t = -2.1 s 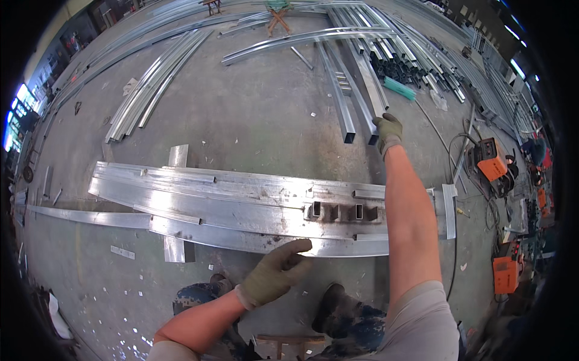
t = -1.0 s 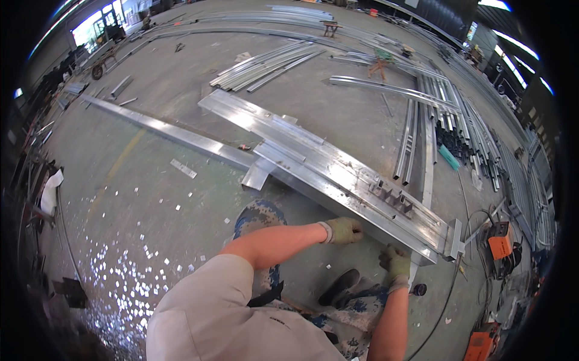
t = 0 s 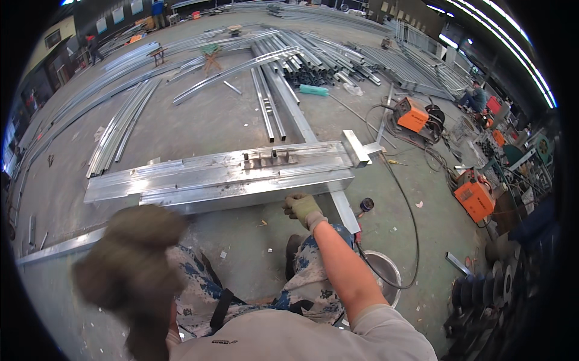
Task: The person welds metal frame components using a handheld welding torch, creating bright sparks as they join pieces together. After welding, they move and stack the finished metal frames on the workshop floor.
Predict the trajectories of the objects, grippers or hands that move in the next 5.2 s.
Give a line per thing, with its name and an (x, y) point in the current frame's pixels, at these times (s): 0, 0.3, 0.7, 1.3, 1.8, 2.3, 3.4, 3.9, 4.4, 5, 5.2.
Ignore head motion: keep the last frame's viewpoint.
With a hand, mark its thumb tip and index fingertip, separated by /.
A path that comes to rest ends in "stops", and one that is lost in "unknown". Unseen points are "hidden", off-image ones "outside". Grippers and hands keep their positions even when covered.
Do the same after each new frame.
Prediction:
left hand: (199, 260)/(195, 211) (136, 354)/(79, 311) (103, 340)/(57, 291) (74, 322)/(33, 259) (53, 286)/(31, 227) (188, 179)/(187, 158) (259, 229)/(261, 219) (252, 233)/(252, 228) (196, 348)/(204, 353) (96, 330)/(104, 329) (102, 341)/(111, 342)
right hand: (289, 199)/(288, 200) (285, 197)/(285, 198) (288, 200)/(288, 200) (287, 197)/(285, 199) (286, 199)/(286, 198) (287, 204)/(287, 207) (270, 235)/(266, 232) (270, 253)/(272, 254) (310, 198)/(316, 200) (144, 184)/(152, 192) (152, 186)/(159, 192)

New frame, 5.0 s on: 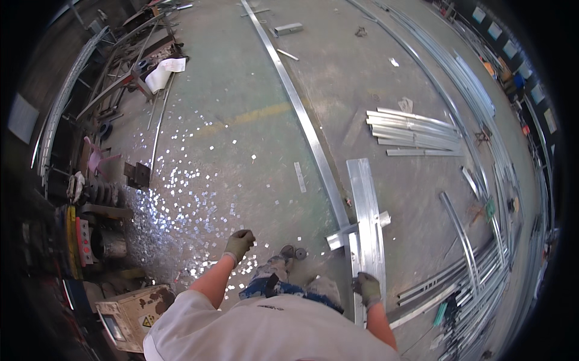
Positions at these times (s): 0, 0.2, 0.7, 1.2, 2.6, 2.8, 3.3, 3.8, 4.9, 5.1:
bundle of galvanized tubes: (418, 136) (418, 136) (418, 136) (418, 136) (418, 136) (418, 136) (418, 136) (388, 135) (384, 131) (380, 136)
left hand: (251, 232)/(254, 234) (243, 234)/(243, 234) (231, 203)/(231, 204) (246, 157)/(247, 157) (351, 88)/(344, 85) (355, 94)/(349, 91) (366, 114)/(361, 109) (370, 129)/(365, 125) (368, 134)/(362, 137) (355, 137)/(350, 141)
right hand: (360, 273)/(356, 274) (360, 271)/(356, 271) (350, 246)/(347, 247) (352, 222)/(348, 223) (360, 146)/(350, 151) (354, 135)/(342, 139) (368, 135)/(358, 142) (372, 135)/(364, 145) (347, 132)/(338, 136) (331, 137)/(324, 142)

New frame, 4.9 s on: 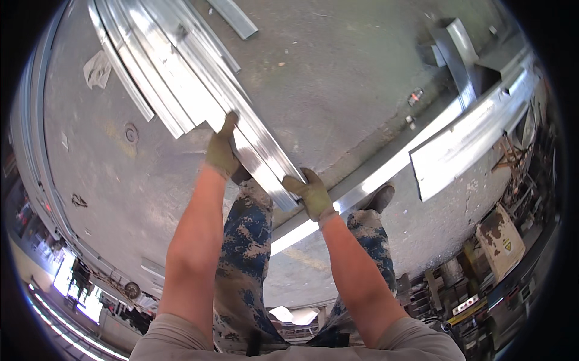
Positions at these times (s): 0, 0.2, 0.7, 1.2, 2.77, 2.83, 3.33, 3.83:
bundle of galvanized tubes: (213, 95) (280, 120) (428, 166) (432, 130) (143, 23) stops
pair of galvanized tubes: (226, 9) (226, 9) (226, 9) (226, 9) outside outside (212, 12) (224, 18)
left hand: (237, 114)/(246, 116) (279, 147)/(287, 146) (380, 188)/(374, 180) (419, 172)/(411, 163) (273, 179)/(280, 168) (271, 177)/(279, 167) (267, 169)/(278, 163) (267, 171)/(277, 166)
right hand: (285, 179)/(291, 172) (329, 209)/(329, 199) (395, 229)/(395, 218) (442, 181)/(434, 178) (253, 32)/(270, 15) (247, 36)/(264, 20) (229, 64)/(253, 52) (247, 54)/(256, 61)

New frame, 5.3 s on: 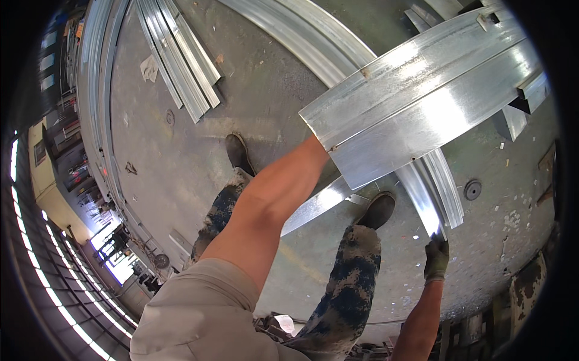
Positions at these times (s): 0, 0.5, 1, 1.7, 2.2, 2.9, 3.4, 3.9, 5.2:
pair of galvanized tubes: (353, 99) (347, 64) (347, 64) (347, 64) (347, 64) (347, 64) (347, 64) (347, 64) hidden
pair of galvanized tubes: (188, 54) (188, 54) (188, 54) (201, 54) (200, 55) (313, 96) (323, 75) stops
pair of galvanized tubes: (179, 59) (179, 59) (179, 59) (179, 59) (179, 59) (179, 59) (179, 59) (179, 59) (208, 63)
left hand: (336, 94)/(347, 98) (310, 142)/(303, 133) (211, 150)/(219, 148) (205, 141)/(216, 136) (221, 153)/(231, 153) (304, 78)/(308, 86) (296, 123)/(294, 125) (213, 160)/(220, 159) (215, 156)/(228, 157)
right hand: (436, 236)/(440, 228) (350, 225)/(356, 217) (236, 122)/(246, 125) (233, 78)/(241, 82) (239, 91)/(247, 96) (423, 228)/(426, 224) (362, 216)/(365, 210) (226, 117)/(238, 122) (253, 116)/(265, 123)

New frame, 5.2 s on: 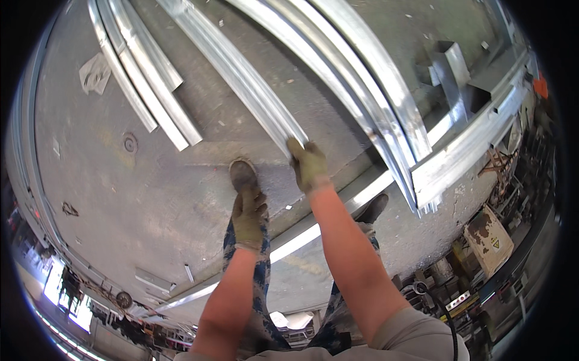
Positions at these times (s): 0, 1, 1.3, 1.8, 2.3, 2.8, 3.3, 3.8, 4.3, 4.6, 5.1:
pair of galvanized tubes: (231, 68) (349, 154) (353, 130) (330, 67) (330, 67) (330, 67) (330, 67) (330, 67) (330, 67) (330, 67) hidden
galvanized rectangular tube: (149, 81) (149, 81) (149, 81) (149, 81) (149, 81) (143, 95) (114, 119) (136, 100) (267, 87) (342, 144) (413, 184)
galvanized rectangular tube: (145, 41) (145, 41) (145, 41) (145, 41) (145, 41) (145, 41) (152, 67) (148, 97) (274, 100) (343, 152) (407, 186)
left hand: (245, 189)/(251, 186) (353, 128)/(360, 128) (370, 128)/(366, 123) (363, 140)/(350, 126) (214, 152)/(194, 156) (210, 127)/(187, 126) (184, 146)/(175, 141) (206, 127)/(207, 128) (295, 157)/(286, 159) (255, 95)/(264, 98) (363, 154)/(364, 145)
right hand: (291, 141)/(294, 146) (406, 240)/(407, 236) (412, 227)/(411, 221) (382, 228)/(381, 224) (265, 179)/(269, 172) (197, 78)/(206, 81) (193, 74)/(194, 78) (235, 129)/(222, 133) (314, 163)/(305, 163) (360, 227)/(351, 221) (408, 241)/(400, 238)

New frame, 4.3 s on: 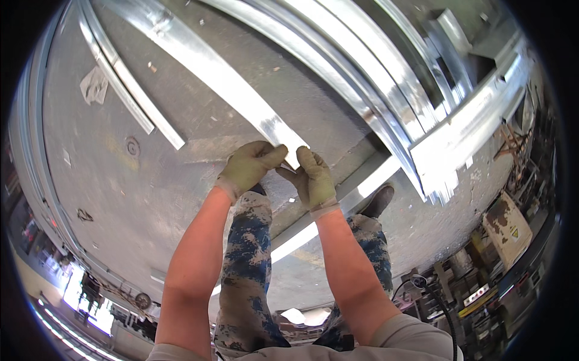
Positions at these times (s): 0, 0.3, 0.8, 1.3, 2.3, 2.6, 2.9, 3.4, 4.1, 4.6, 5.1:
galvanized rectangular tube: (213, 72) (310, 121) (413, 165) (430, 132) hidden hidden hidden hidden hidden hidden hidden
galvanized rectangular tube: (217, 83) (338, 136) (411, 170) (425, 136) hidden hidden hidden hidden hidden hidden hidden
galvanized rectangular tube: (128, 81) (128, 81) (128, 81) (128, 81) (128, 81) (131, 110) (139, 106) (193, 94) (271, 94) (370, 113) (370, 113)
galvanized rectangular tube: (110, 77) (110, 77) (110, 77) (110, 77) (110, 77) (109, 109) (114, 110) (141, 99) (199, 104) (499, 278) hidden
left hand: (282, 146)/(277, 150) (235, 87)/(249, 90) (360, 138)/(361, 129) (398, 140)/(393, 129) (179, 120)/(145, 132) (176, 114)/(144, 123) (188, 118)/(159, 122) (203, 118)/(186, 125) (228, 159)/(222, 161) (314, 215)/(308, 209) (365, 255)/(360, 250)
right hand: (305, 151)/(297, 151) (364, 218)/(355, 212) (422, 232)/(414, 229) (438, 217)/(429, 212) (316, 222)/(315, 220) (289, 192)/(291, 190) (239, 161)/(248, 152) (249, 143)/(259, 123) (364, 176)/(364, 168) (431, 186)/(434, 183) (373, 285)/(366, 252)

